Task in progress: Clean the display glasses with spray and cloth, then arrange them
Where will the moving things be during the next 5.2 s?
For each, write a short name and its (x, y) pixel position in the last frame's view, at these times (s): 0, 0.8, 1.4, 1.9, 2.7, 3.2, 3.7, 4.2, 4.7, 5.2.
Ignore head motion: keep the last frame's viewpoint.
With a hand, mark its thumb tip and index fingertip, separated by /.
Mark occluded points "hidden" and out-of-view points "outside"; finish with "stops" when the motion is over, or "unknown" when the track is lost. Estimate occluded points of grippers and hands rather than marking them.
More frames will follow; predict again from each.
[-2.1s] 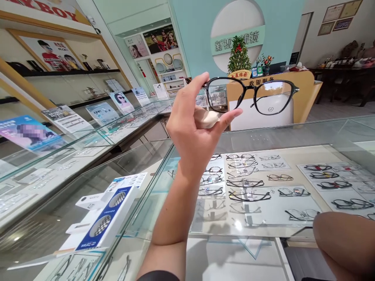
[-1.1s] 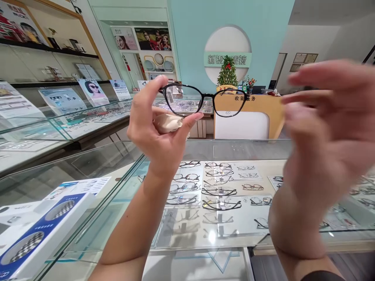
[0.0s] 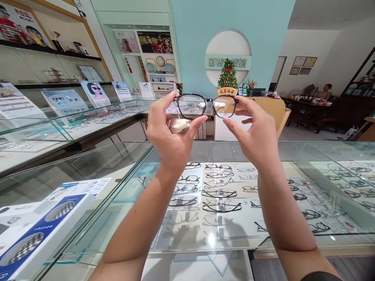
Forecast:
black-framed glasses: (208, 105) (206, 101) (208, 104) (211, 107) (210, 107) (211, 107) (214, 109) (221, 121) (218, 129) (214, 118)
beige cleaning cloth: (179, 125) (182, 126) (180, 125) (183, 128) (184, 126) (184, 127) (186, 127) (196, 130) (191, 135) (199, 137)
left hand: (208, 123)/(177, 94) (203, 116)/(178, 91) (199, 117)/(174, 92) (207, 119)/(178, 94) (206, 118)/(183, 95) (204, 118)/(182, 94) (208, 122)/(185, 95) (222, 135)/(205, 104) (215, 136)/(203, 106) (225, 128)/(216, 137)
right hand: (226, 119)/(230, 97) (233, 114)/(234, 94) (240, 107)/(235, 103) (240, 105)/(236, 109) (246, 103)/(240, 105) (245, 102)/(238, 103) (248, 104)/(239, 98) (223, 120)/(222, 123) (219, 126)/(222, 134) (219, 118)/(218, 124)

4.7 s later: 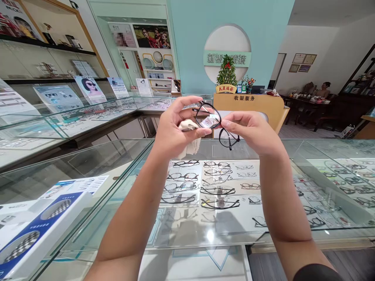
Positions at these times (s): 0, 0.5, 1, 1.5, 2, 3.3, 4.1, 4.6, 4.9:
black-framed glasses: (217, 125) (214, 114) (209, 114) (203, 153) (195, 165) (198, 167) (195, 166) stops
black round glasses with thin temples: (186, 163) (186, 163) (186, 163) (186, 163) (186, 163) (186, 163) (201, 160) stops
beige cleaning cloth: (189, 131) (198, 134) (194, 135) (194, 146) hidden hidden hidden hidden hidden
left hand: (214, 132)/(202, 101) (224, 124)/(215, 134) (216, 121)/(208, 125) (196, 153)/(197, 154) (187, 170)/(188, 164) (186, 173)/(187, 168) (186, 169)/(188, 162) (187, 174)/(188, 170) (187, 172)/(187, 170)
right hand: (218, 121)/(221, 131) (218, 114)/(217, 120) (211, 124)/(207, 125) (224, 130)/(218, 131) (223, 131)/(217, 132) (222, 131)/(217, 133) (224, 133)/(219, 135) (221, 133)/(218, 135) (220, 134)/(218, 136)

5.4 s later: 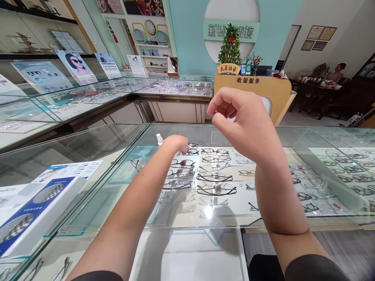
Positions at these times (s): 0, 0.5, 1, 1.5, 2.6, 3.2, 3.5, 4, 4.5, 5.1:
black round glasses with thin temples: (192, 146) (192, 145) (190, 145) (202, 96) (202, 83) (205, 83) (198, 83) (199, 85) (196, 79) (218, 112)
beige cleaning cloth: hidden hidden hidden (182, 115) (178, 113) (180, 115) (176, 113) (180, 114) (168, 115) (147, 154)
left hand: (183, 156)/(185, 152) (182, 156)/(184, 151) (184, 148)/(185, 144) (202, 106)/(197, 108) (206, 97)/(194, 104) (212, 102)/(198, 108) (208, 94)/(196, 101) (209, 97)/(197, 103) (204, 91)/(196, 103) (142, 128)/(143, 124)
right hand: (218, 118)/(213, 120) (217, 117)/(213, 120) (217, 117)/(213, 120) (217, 100)/(216, 101) (220, 98)/(224, 107) (210, 94)/(219, 90) (226, 97)/(225, 91) (207, 115)/(203, 101) (197, 112)/(192, 97) (219, 124)/(218, 115)

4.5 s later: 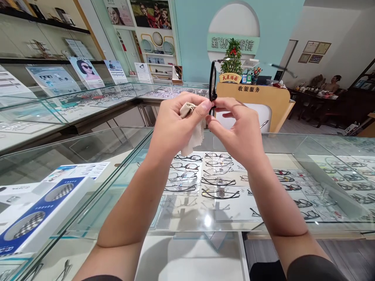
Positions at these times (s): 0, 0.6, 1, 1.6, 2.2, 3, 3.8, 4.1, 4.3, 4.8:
black round glasses with thin temples: (213, 94) (231, 118) (237, 131) (228, 135) (211, 148) (219, 140) stops
beige cleaning cloth: (192, 123) (154, 156) (157, 153) (162, 149) (162, 149) (162, 149) (162, 149) (162, 149) (162, 149) (168, 143)
small white spray bottle: (168, 146) (168, 146) (167, 145) (198, 141) (196, 149) (203, 151) (144, 135) (138, 140) (138, 142) (140, 148)
left hand: (219, 103)/(208, 111) (151, 132)/(151, 128) (173, 149)/(168, 141) (198, 125)/(203, 135) (196, 131)/(202, 149) (206, 140)/(206, 154) (151, 140)/(148, 137) (149, 150)/(140, 142) unknown
right hand: (208, 119)/(204, 107) (226, 130)/(225, 122) (231, 138)/(231, 133) (228, 140)/(223, 138) (211, 152)/(205, 154) (220, 143)/(214, 144) stops

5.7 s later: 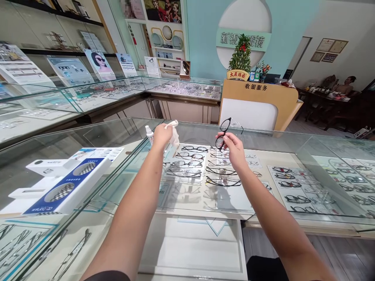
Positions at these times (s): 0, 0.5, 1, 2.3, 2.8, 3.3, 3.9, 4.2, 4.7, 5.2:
black round glasses with thin temples: (223, 133) (219, 138) (214, 141) stops
beige cleaning cloth: (173, 133) (205, 129) (209, 132) (214, 132) (215, 134) (217, 134) (215, 139) (216, 134) (213, 137) (213, 136)
left hand: (173, 127)/(173, 130) (201, 125)/(202, 125) (209, 127)/(206, 130) (212, 130)/(211, 134) (215, 136)/(212, 134) (217, 139)/(212, 137) (214, 132)/(210, 138) (214, 133)/(212, 135) (211, 128)/(209, 137) (216, 134)/(209, 136)
right hand: (224, 136)/(219, 136) (220, 138)/(215, 143) (215, 141)/(210, 147) (215, 142)/(209, 148) (215, 142)/(211, 148) (215, 142)/(211, 149) (212, 145)/(207, 149) (217, 140)/(211, 147) (212, 144)/(206, 150) (213, 144)/(207, 150)

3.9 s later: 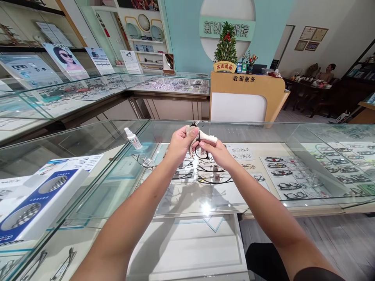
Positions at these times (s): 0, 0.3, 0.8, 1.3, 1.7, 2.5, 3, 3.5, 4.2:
black round glasses with thin temples: (199, 140) (201, 138) (199, 142) (200, 140) (202, 139) (213, 128) (206, 131) stops
beige cleaning cloth: (200, 137) (200, 131) (198, 135) (198, 133) (199, 134) (198, 138) (199, 148) (202, 144) (198, 144)
left hand: (199, 129)/(196, 136) (199, 131)/(198, 133) (195, 126)/(195, 136) (201, 132)/(195, 134) (201, 132)/(199, 132) (198, 127)/(203, 133) (206, 135)/(208, 142) (211, 140)/(209, 141) (206, 134)/(205, 135)
right hand: (198, 143)/(194, 148) (203, 138)/(198, 146) (199, 142)/(194, 149) (199, 142)/(194, 149) (202, 138)/(197, 147) (214, 129)/(208, 135) (206, 134)/(200, 139) (208, 133)/(201, 138) (204, 136)/(202, 147)

